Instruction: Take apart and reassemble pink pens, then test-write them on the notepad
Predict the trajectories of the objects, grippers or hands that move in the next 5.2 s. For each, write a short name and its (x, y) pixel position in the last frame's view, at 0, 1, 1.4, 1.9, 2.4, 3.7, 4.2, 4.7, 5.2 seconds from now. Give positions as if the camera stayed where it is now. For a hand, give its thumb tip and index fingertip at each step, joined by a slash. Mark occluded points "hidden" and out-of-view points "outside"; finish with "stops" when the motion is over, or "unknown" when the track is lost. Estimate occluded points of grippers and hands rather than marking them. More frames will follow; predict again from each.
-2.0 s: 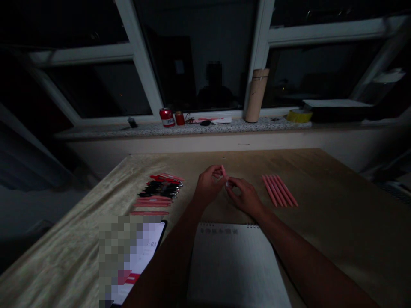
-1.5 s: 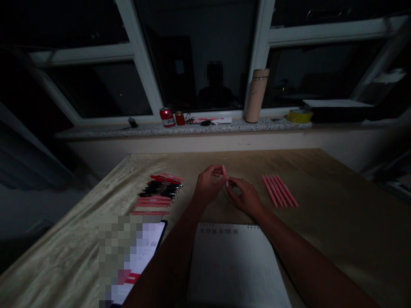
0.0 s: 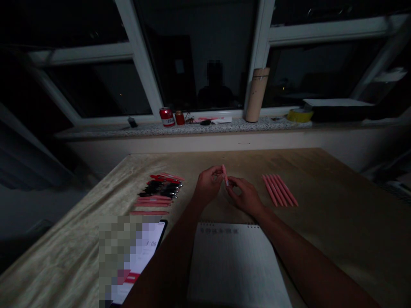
left hand: (225, 175)/(226, 172) (225, 175)/(226, 173) (225, 174)/(225, 175) (224, 173)/(225, 174) (226, 174)/(224, 175) (220, 181)/(219, 179) stops
right hand: (229, 189)/(226, 180) (229, 189)/(225, 180) (229, 188)/(225, 181) (226, 189)/(226, 185) (228, 189)/(226, 188) (242, 174)/(239, 175) (247, 172)/(235, 176) stops

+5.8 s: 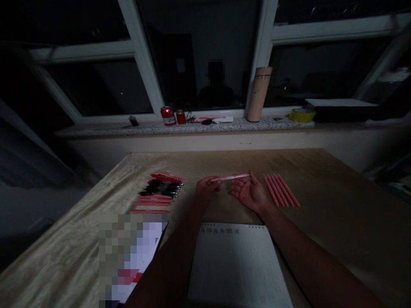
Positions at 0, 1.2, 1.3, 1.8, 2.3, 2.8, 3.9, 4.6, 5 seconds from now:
pink pen: (230, 177) (229, 178) (230, 178) (231, 178) (232, 177) (232, 177) (239, 178) (269, 216) (270, 221)
left hand: (220, 181)/(220, 179) (221, 181)/(221, 180) (221, 181)/(221, 180) (221, 181)/(221, 181) (220, 179)/(220, 185) (218, 177)/(219, 187) (226, 178)/(224, 188) (243, 217)/(238, 218) (243, 226)/(242, 227)
right hand: (248, 172)/(236, 176) (246, 173)/(237, 176) (247, 172)/(237, 176) (249, 172)/(238, 175) (249, 172)/(239, 176) (248, 172)/(240, 178) (236, 176)/(231, 180) (245, 219)/(258, 222) (246, 219)/(259, 227)

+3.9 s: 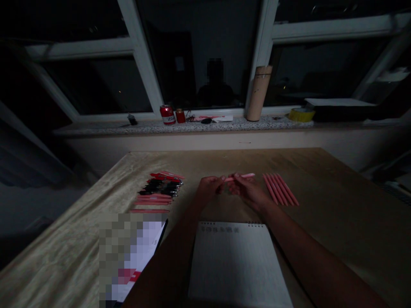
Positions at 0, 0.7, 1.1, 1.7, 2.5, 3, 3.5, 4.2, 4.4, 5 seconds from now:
pink pen: (239, 177) (269, 215) (269, 220) stops
left hand: (225, 177)/(223, 187) (243, 216)/(237, 217) (243, 225)/(241, 226) stops
right hand: (236, 176)/(231, 179) (245, 218)/(257, 221) (246, 218)/(259, 226) (246, 218)/(259, 226) stops

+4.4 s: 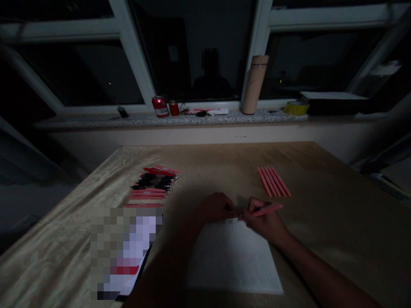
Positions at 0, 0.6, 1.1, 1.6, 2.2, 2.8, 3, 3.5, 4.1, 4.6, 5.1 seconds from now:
pink pen: (262, 212) (261, 212) (261, 213) (261, 212) (260, 213) (261, 213) (261, 213) (260, 213) (263, 204) (251, 191) (248, 192)
left hand: (237, 215)/(233, 217) (237, 215)/(233, 217) (236, 215)/(233, 216) (236, 216)/(233, 217) (237, 216)/(233, 217) (237, 215)/(233, 217) (237, 215)/(233, 217) (237, 215)/(233, 216) (241, 210)/(237, 214) (231, 195)/(229, 202) (230, 194)/(227, 200)
right hand: (242, 210)/(253, 217) (242, 211)/(254, 219) (243, 212)/(255, 220) (244, 211)/(255, 218) (241, 213)/(254, 221) (241, 212)/(255, 220) (241, 211)/(253, 219) (241, 213)/(254, 221) (240, 204)/(250, 210) (273, 179)/(255, 187) (267, 182)/(256, 187)

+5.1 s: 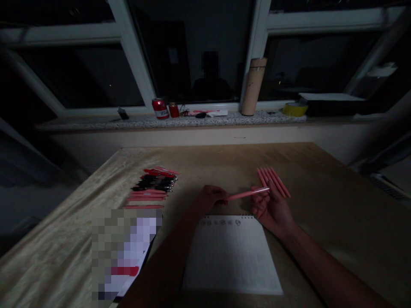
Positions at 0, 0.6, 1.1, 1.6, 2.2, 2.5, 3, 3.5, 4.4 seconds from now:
pink pen: (248, 193) (246, 192) (248, 193) (249, 195) (272, 191) (290, 182) (287, 181) stops
left hand: (229, 195)/(227, 202) (230, 195)/(228, 201) (234, 203)/(232, 210) (243, 212)/(239, 218) (262, 203)/(259, 211) (260, 182)/(259, 182) (253, 176)/(253, 172) stops
right hand: (266, 183)/(256, 188) (267, 182)/(253, 187) (250, 192)/(245, 189) (250, 192)/(250, 189) (265, 174)/(265, 175) (280, 170)/(280, 173) (275, 173)/(275, 176) stops

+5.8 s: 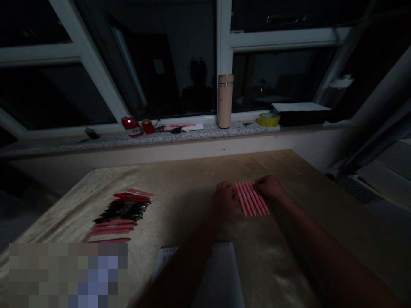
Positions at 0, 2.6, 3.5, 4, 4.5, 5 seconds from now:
pink pen: (109, 240) (137, 230) (196, 203) (194, 205) (199, 204) (198, 204)
right hand: (255, 185)/(256, 189) (149, 226)/(151, 230) (212, 202)/(212, 200) (211, 204)/(212, 202) stops

